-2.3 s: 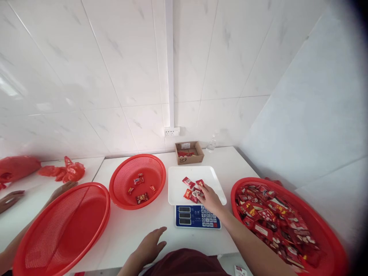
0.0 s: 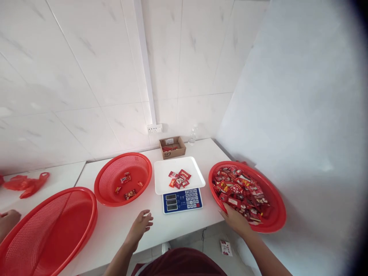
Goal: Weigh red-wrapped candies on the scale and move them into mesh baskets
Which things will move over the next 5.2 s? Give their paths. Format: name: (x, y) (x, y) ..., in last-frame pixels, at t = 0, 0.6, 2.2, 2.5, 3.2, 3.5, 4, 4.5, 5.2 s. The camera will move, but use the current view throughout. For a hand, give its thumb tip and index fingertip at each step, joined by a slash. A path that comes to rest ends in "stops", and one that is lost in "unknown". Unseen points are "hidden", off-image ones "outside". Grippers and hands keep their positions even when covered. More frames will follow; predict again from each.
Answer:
red mesh basket: (47, 233) (47, 233) hidden (99, 171) (104, 184) (112, 189) (122, 195) stops
red mesh basket: (124, 179) (124, 179) (124, 179) (72, 237) (54, 212) stops
small dark red candy: hidden hidden hidden hidden hidden hidden hidden (182, 174) (126, 206)
left hand: (152, 212)/(151, 213) (139, 266)/(132, 255) unknown

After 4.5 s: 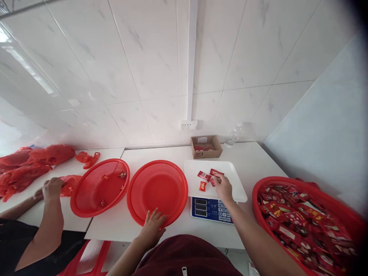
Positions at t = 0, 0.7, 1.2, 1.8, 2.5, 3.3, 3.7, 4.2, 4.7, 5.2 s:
flat red candy packet: (217, 173) (217, 173) (217, 173) (218, 178) (156, 192) stops
red and white candy: (203, 176) (203, 177) (184, 176) (169, 180) stops
small dark red candy: (217, 179) (157, 195) stops
right hand: (212, 176)/(211, 176) (201, 180)/(199, 177) (184, 172)/(183, 168) (218, 180)/(215, 176) (218, 191)/(216, 184) (282, 235)/(283, 220) (313, 232)/(309, 225) (296, 243)/(290, 228) (311, 214)/(311, 213) (309, 208)/(310, 207)

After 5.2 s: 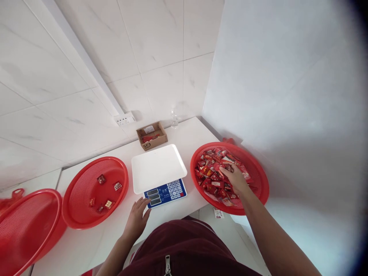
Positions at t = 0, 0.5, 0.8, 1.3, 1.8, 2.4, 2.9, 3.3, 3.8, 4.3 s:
handful of red candies: (227, 168) (159, 175) (155, 176) (157, 177) stops
left hand: (148, 208)/(151, 201) (161, 176)/(164, 180) (155, 177)/(155, 180) (153, 185)/(146, 179) (154, 188)/(152, 180) (157, 197)/(160, 190) (152, 210)/(154, 204) (152, 216)/(155, 210) (158, 216)/(160, 210) (163, 215)/(164, 209)
right hand: (218, 167)/(221, 164) (160, 174)/(159, 170) (156, 175)/(156, 169) (162, 178)/(160, 169) (165, 177)/(161, 168) (160, 178)/(158, 170) (162, 175)/(161, 170) (170, 175)/(167, 171) (199, 171)/(195, 166) (225, 191)/(222, 183)

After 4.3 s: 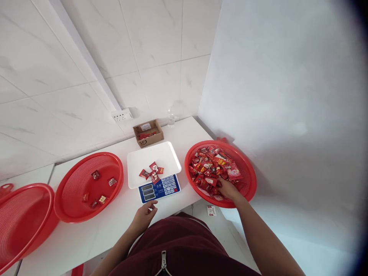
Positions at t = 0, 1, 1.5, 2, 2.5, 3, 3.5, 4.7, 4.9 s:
red mesh basket: (89, 187) (89, 187) (89, 187) (89, 187) (89, 187) (89, 187) (89, 187) outside outside
red mesh basket: (24, 225) (24, 225) (24, 225) (24, 225) (24, 225) (24, 225) (4, 237) (81, 178) (80, 179)
left hand: (156, 208)/(158, 203) (152, 209)/(154, 204) (145, 215)/(147, 209) (149, 210)/(151, 204) (144, 213)/(147, 207) (94, 209)/(83, 204) (64, 211)/(48, 213) (59, 207)/(73, 197) (93, 203)/(96, 193)
right hand: (217, 187)/(214, 180) (164, 165)/(165, 163) (156, 159)/(155, 157) (163, 166)/(161, 164) (162, 169)/(158, 169) (169, 178)/(168, 177) (155, 191)/(156, 188) (155, 189)/(158, 183) (158, 183)/(162, 178)

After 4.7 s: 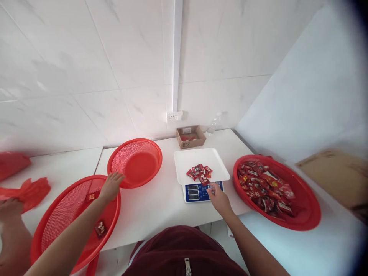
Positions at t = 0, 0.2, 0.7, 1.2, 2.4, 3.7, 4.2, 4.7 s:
red mesh basket: (135, 163) (137, 163) (144, 171) (151, 180) (153, 172) stops
handful of red candies: (200, 173) (200, 173) (200, 173) (198, 172) (145, 180) stops
small orange-red candy: hidden hidden hidden hidden (208, 174) (208, 174) (205, 175) (179, 176)
left hand: (118, 184)/(127, 178) (146, 188)/(147, 179) (143, 200)/(150, 194) (134, 214)/(146, 206) (136, 217)/(148, 207) (145, 218)/(151, 209) (147, 217)/(152, 208) (151, 210)/(154, 204)
right hand: (209, 189)/(208, 185) (209, 183)/(210, 181) (207, 177)/(207, 175) (191, 176)/(191, 167) (176, 170)/(174, 159) (182, 164)/(180, 159) (205, 175)/(202, 174) (181, 174)/(179, 171)

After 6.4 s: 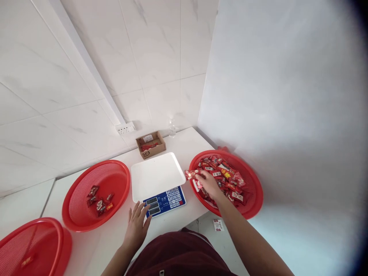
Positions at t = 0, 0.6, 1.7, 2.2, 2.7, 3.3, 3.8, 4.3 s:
red patterned candy packet: (193, 174) (154, 178) stops
red packet with white lettering: (198, 184) (169, 182) (158, 187) stops
left hand: (147, 215)/(150, 207) (135, 234)/(139, 224) (142, 217)/(146, 208) (140, 220)/(144, 210) (141, 221)/(144, 213) (139, 226)/(143, 216) stops
right hand: (197, 175)/(196, 175) (167, 183)/(165, 173) (171, 183)/(168, 176) (224, 194)/(228, 185) (227, 187)/(229, 179) unknown

